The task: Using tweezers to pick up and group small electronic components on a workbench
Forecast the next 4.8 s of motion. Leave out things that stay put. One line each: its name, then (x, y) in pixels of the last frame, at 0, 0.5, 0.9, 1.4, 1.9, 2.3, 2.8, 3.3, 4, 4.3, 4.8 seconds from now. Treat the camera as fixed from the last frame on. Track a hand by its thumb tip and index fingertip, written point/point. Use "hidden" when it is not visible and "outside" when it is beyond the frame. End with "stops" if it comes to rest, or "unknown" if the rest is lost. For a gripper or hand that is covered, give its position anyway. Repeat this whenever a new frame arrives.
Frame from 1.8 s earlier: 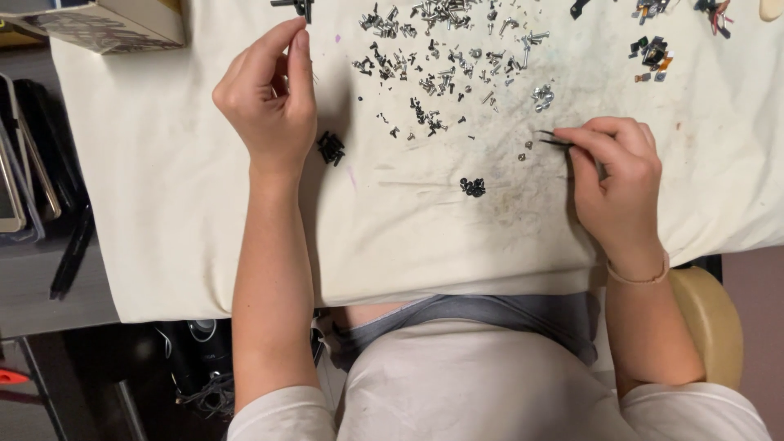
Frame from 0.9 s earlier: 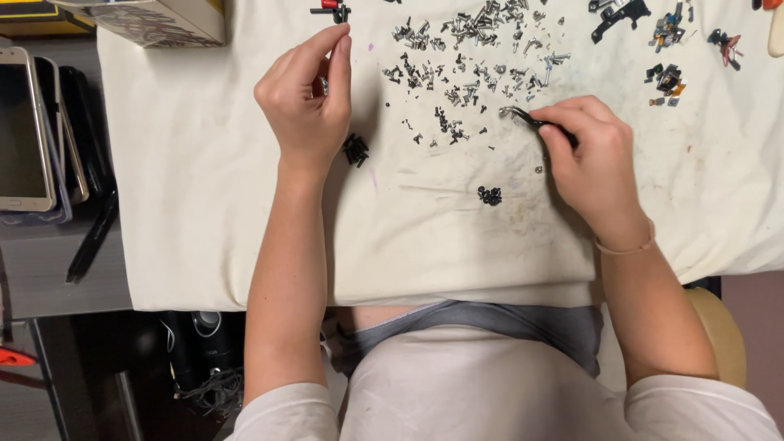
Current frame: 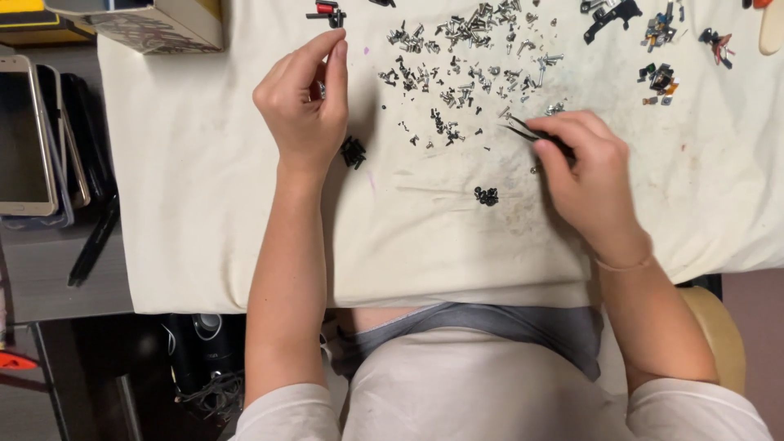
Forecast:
black curved tweezers: (541, 136) (474, 109) (540, 138) (572, 177) (542, 124) (515, 78) (521, 77) (513, 78) (599, 126) (562, 101) (519, 86)
small metal nut: hidden (451, 99) (505, 122) (545, 155) hidden hidden hidden hidden hidden hidden hidden
right hand: (544, 140)/(533, 126) (487, 112)/(473, 105) (542, 136)/(528, 128) (578, 177)/(563, 167) (549, 128)/(535, 112) (525, 81)/(511, 72) (532, 76)/(515, 71) (525, 79)/(512, 76) (608, 126)/(594, 120) (567, 105)/(556, 92) (528, 88)/(513, 81)

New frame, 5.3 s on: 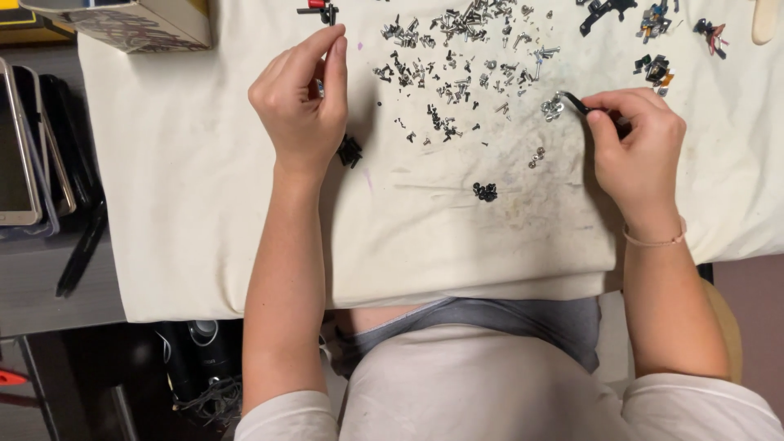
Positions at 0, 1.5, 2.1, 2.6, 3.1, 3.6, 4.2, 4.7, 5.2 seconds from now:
black curved tweezers: (590, 113) (527, 71) (530, 78) (571, 129) (596, 130) (564, 112) (490, 91) (499, 92) (597, 125)
right hand: (597, 113)/(582, 105) (535, 71)/(521, 62) (540, 79)/(527, 67) (577, 126)/(599, 101) (602, 131)/(616, 116) (570, 117)/(560, 102) (501, 94)/(488, 84) (510, 93)/(496, 86) (607, 126)/(596, 116)

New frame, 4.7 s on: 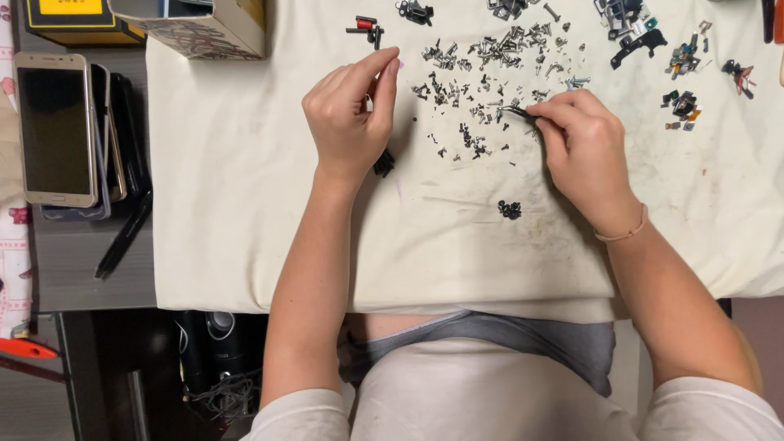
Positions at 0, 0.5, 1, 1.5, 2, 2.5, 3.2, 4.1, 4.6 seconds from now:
black curved tweezers: (532, 116) (626, 154) (622, 153) (660, 120) (573, 88) (584, 92) (573, 97) (484, 47) (483, 58)
left hand: (389, 61)/(395, 61) (389, 62)/(395, 61) (388, 67)/(394, 63) (382, 65)/(388, 64) (392, 70)/(400, 63) (406, 76)/(413, 70) (380, 61)/(384, 52) (242, 10)/outside (243, 11)/(153, 5)
right hand: (543, 118)/(529, 111) (635, 155)/(624, 146) (630, 161)/(620, 148) (669, 134)/(688, 112) (585, 67)/(555, 41) (567, 70)/(547, 59) (543, 86)/(543, 78) (470, 35)/(476, 18) (468, 46)/(477, 26)

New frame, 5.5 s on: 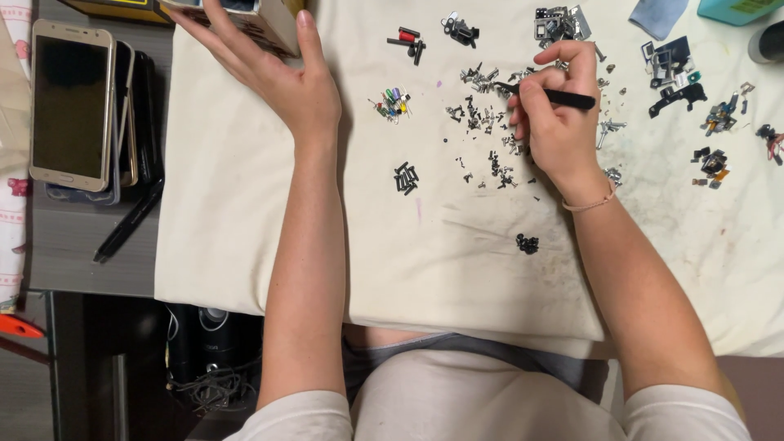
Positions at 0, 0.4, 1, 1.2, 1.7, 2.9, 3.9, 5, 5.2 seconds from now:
black curved tweezers: (545, 96) (547, 94) (693, 149) (721, 197) (670, 245) (616, 148) (647, 47) (679, 91) (678, 91)
small metal nut: hidden (491, 85) (610, 123) (638, 166) (593, 225) hidden hidden hidden hidden
right hand: (529, 79)/(544, 64) (529, 80)/(549, 63) (671, 133)/(706, 114) (706, 184)/(739, 168) (647, 227)/(673, 216) (594, 134)/(604, 128) (611, 26)/(600, 70) (675, 78)/(712, 64) (677, 78)/(720, 61)

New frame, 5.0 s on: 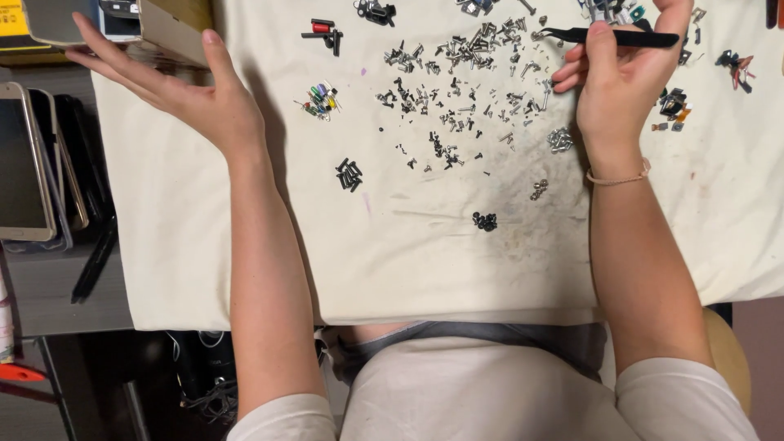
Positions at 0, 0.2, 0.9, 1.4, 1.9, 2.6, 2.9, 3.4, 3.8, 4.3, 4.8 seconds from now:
black curved tweezers: (609, 37) (610, 37) (632, 71) (606, 168) (670, 58) (651, 62) (611, 135) (586, 150) (623, 85) (597, 51) (650, 67)
small metal nut: (535, 36) (535, 35) (537, 89) (537, 188) hidden hidden hidden hidden hidden hidden hidden
small metal nut: hidden hidden (563, 46) (563, 46) (563, 46) (565, 65) (544, 183) hidden hidden hidden hidden
small metal nut: (543, 20) (543, 20) (543, 20) (543, 20) (543, 20) (543, 20) (543, 20) (543, 20) (543, 20) (544, 21) (559, 53)
right hand: (603, 23)/(638, 1) (606, 22)/outside (615, 68)/(648, 30) (598, 162)/(609, 142) (662, 42)/(665, 37) (641, 54)/(658, 41) (592, 143)/(598, 137) (566, 152)/(573, 154) (608, 72)/(601, 67) (585, 42)/(582, 27) (631, 60)/(640, 39)

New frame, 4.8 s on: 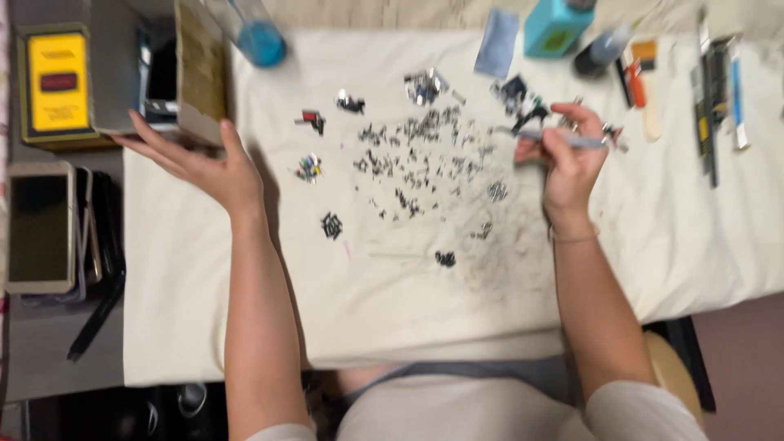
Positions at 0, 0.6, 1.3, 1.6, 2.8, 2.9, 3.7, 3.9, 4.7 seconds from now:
black curved tweezers: (557, 138) (529, 175) (500, 208) (517, 207) (485, 144) (471, 153) (543, 157) (582, 187) (568, 144)
small metal nut: (494, 131) (485, 185) (475, 248) (488, 244) hidden hidden hidden hidden hidden
left hand: (219, 125)/(133, 124) (237, 148)/(157, 132) (216, 140)/(129, 139) (238, 132)/(149, 127) (220, 129)/(135, 131) stops
right hand: (543, 134)/(547, 120) (526, 169)/(536, 149) (495, 199)/(489, 196) (507, 203)/(502, 187) (463, 141)/(463, 140) (453, 146)/(453, 144) (521, 150)/(515, 144) (569, 178)/(558, 176) (551, 134)/(550, 132)

